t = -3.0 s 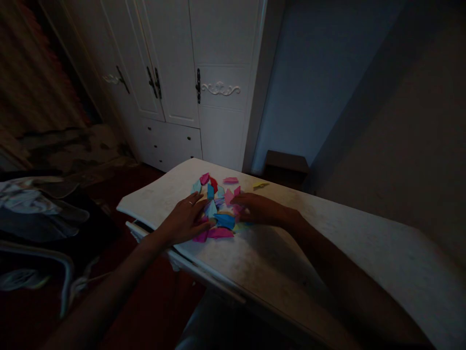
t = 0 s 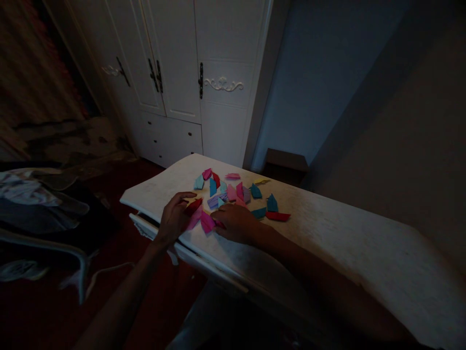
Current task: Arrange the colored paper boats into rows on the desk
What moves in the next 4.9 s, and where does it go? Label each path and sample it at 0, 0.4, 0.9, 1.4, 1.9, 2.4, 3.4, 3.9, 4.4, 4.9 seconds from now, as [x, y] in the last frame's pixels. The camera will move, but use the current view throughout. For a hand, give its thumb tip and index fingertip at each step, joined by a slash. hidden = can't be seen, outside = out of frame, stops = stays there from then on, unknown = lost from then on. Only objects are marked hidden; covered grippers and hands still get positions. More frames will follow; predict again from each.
magenta paper boat: [218, 224] [234, 234] stops
magenta paper boat: [207, 223] [214, 220] [221, 219] stops
red paper boat: [194, 205] [196, 197] [189, 191] [184, 186] [180, 188] stops
blue paper boat: [256, 192] [256, 192] [256, 191] [257, 191] [253, 191] [265, 191] stops
small red paper boat: [216, 180] [216, 180] [216, 180] [216, 180] [216, 180] [216, 180] [204, 173] [217, 169] stops
left hand: [184, 201]/[194, 197] [208, 219]/[209, 206] [216, 201]/[210, 185] [221, 191]/[212, 176] [212, 182]/[213, 178] [216, 187]/[214, 182] [199, 180]/[201, 173] [172, 169]/[178, 163] unknown
right hand: [215, 227]/[216, 223] [224, 221]/[225, 212] [253, 196]/[252, 193] [260, 201]/[259, 194] [258, 193]/[255, 195] [267, 185]/[265, 184] [215, 177]/[210, 173] [213, 187]/[203, 182] [222, 192]/[219, 189] [230, 203]/[223, 201]

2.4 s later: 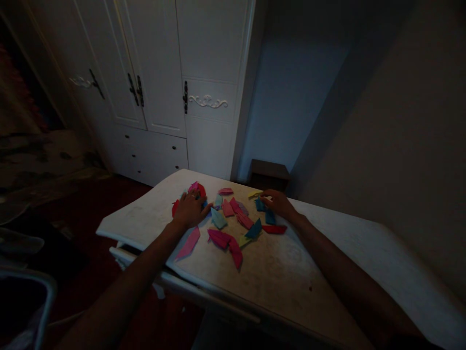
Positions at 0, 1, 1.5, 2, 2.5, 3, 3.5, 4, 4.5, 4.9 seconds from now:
long teal paper boat: [254, 230] [254, 230] [254, 230] [254, 230] [254, 230] [254, 230] [254, 230] [262, 238] [264, 233] [264, 233]
left hand: [211, 204]/[207, 199] [192, 199]/[193, 190] [163, 190]/[168, 183] unknown
right hand: [261, 198]/[258, 197] [208, 194]/[202, 190] [207, 204]/[196, 200] [217, 210]/[214, 207] [227, 221]/[220, 219] [235, 219]/[228, 217] [237, 207]/[229, 198] [254, 224]/[248, 204] [281, 236]/[272, 226] [280, 236]/[272, 224]

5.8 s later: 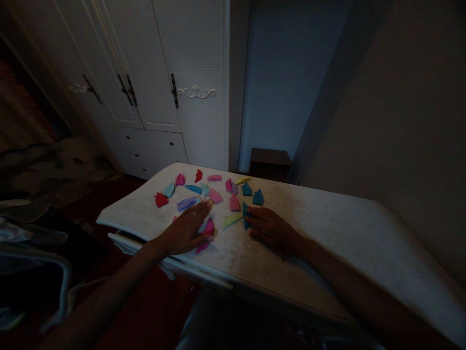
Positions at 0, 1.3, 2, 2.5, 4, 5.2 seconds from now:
left hand: [210, 237]/[213, 205] [221, 234]/[228, 226] [251, 236]/[250, 247] [253, 237]/[256, 243] [257, 242]/[263, 245] [256, 252]/[257, 252]
right hand: [251, 234]/[244, 221] [275, 206]/[272, 205] [310, 200]/[317, 222] [303, 199]/[310, 223] [276, 236]/[268, 246] [287, 263]/[264, 245]

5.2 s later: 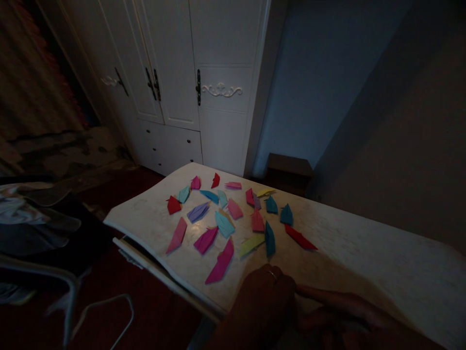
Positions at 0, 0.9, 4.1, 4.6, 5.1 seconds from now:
red paper boat: [300, 238] [300, 237] [433, 240] [435, 242] [440, 247]
left hand: [284, 294]/[287, 295] [292, 300]/[297, 310] unknown
right hand: [347, 340]/[299, 291] [302, 245]/[298, 236] [417, 243]/[409, 234] [413, 243]/[410, 235] [363, 238]/[351, 226]

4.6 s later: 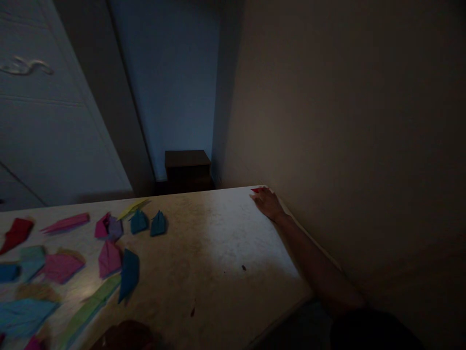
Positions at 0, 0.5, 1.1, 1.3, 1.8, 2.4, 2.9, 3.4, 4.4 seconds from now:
magenta paper boat: outside outside outside outside outside outside outside [32, 325] [241, 194]
right hand: [253, 196]/[253, 191] [222, 213]/[218, 206] [216, 223]/[213, 219] [216, 224]/[213, 220] [216, 225]/[214, 220] [213, 231]/[212, 226] [215, 229]/[214, 229] [201, 254]/[204, 256] [257, 247]/[258, 254]

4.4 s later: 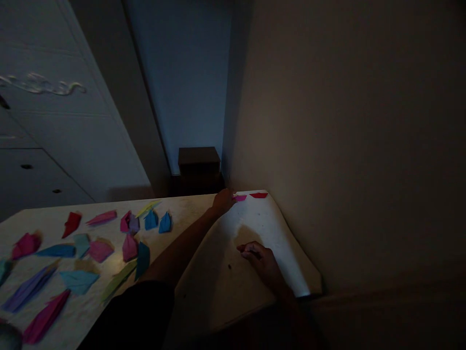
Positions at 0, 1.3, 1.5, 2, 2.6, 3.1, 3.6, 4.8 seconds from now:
light green paper boat: [119, 281] [119, 281] [119, 281] [119, 281] [119, 281] [119, 281] [119, 281] [100, 281]
left hand: [236, 200]/[236, 194] [238, 198]/[241, 196] [239, 197]/[243, 196] [239, 197]/[241, 194] [233, 197]/[236, 192] [212, 248]/[221, 243] [124, 311]/[133, 312] [117, 338]/[119, 346]
right hand: [242, 251]/[244, 257] [239, 251]/[242, 257] [239, 252]/[241, 256] [238, 253]/[240, 256] [238, 253]/[241, 256] [239, 256]/[243, 259] [230, 255]/[236, 255] [100, 290]/[107, 280]

